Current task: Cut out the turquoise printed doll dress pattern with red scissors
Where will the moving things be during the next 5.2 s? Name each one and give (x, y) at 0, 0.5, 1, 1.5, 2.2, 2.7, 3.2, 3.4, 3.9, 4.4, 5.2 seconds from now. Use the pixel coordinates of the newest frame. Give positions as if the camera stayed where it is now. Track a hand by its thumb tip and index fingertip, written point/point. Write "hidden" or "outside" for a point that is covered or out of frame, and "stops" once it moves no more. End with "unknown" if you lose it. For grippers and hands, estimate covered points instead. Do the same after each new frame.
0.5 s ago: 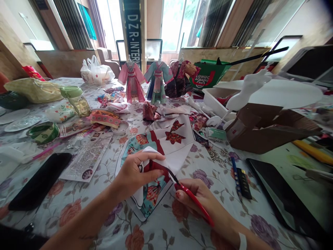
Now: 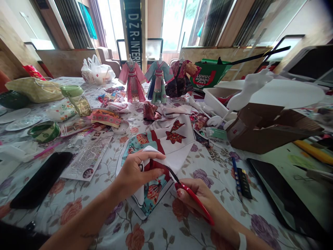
red-handled scissors: (181, 186) (181, 186) (180, 187) (180, 187) (180, 187) (181, 188) (180, 188) (180, 188) (182, 184) (186, 176) (193, 168)
turquoise printed doll dress fabric: (155, 164) (155, 164) (155, 165) (156, 167) (156, 167) (156, 167) (155, 167) (155, 167) (157, 161) (158, 167) (139, 149)
black smartphone with white cable: (284, 196) (284, 196) (284, 196) (284, 196) (284, 196) (284, 196) (284, 196) (284, 196) (284, 196) (284, 196) (279, 188)
left hand: (163, 170)/(164, 158) (162, 170)/(164, 158) (163, 172)/(165, 160) (166, 175)/(168, 162) (165, 176)/(168, 162) (165, 175)/(168, 161) (165, 175)/(168, 162) (164, 175)/(167, 162) (159, 163)/(160, 152) (154, 163)/(160, 159) (152, 155)/(156, 146)
right hand: (174, 188)/(185, 207) (174, 187)/(183, 208) (173, 189)/(185, 205) (174, 191)/(187, 203) (172, 191)/(186, 203) (173, 190)/(183, 207) (172, 191)/(181, 210) (172, 190)/(181, 208) (172, 185)/(186, 196) (185, 176)/(181, 167) (267, 189)/(304, 203)

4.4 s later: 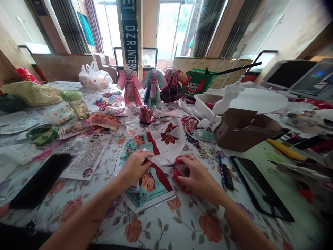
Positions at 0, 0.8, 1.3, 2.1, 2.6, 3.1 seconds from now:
red-handled scissors: (177, 169) (182, 162) stops
turquoise printed doll dress fabric: (154, 165) (137, 147) stops
black smartphone with white cable: (258, 186) (253, 178) (224, 175) (163, 167) (165, 169) (166, 170)
left hand: (150, 161)/(155, 157) (148, 152)/(152, 145) (156, 161)/(160, 152) (152, 155)/(157, 155) (155, 155)/(160, 155) (157, 156)/(162, 154)
right hand: (177, 171)/(174, 164) (245, 180)/(274, 190) unknown

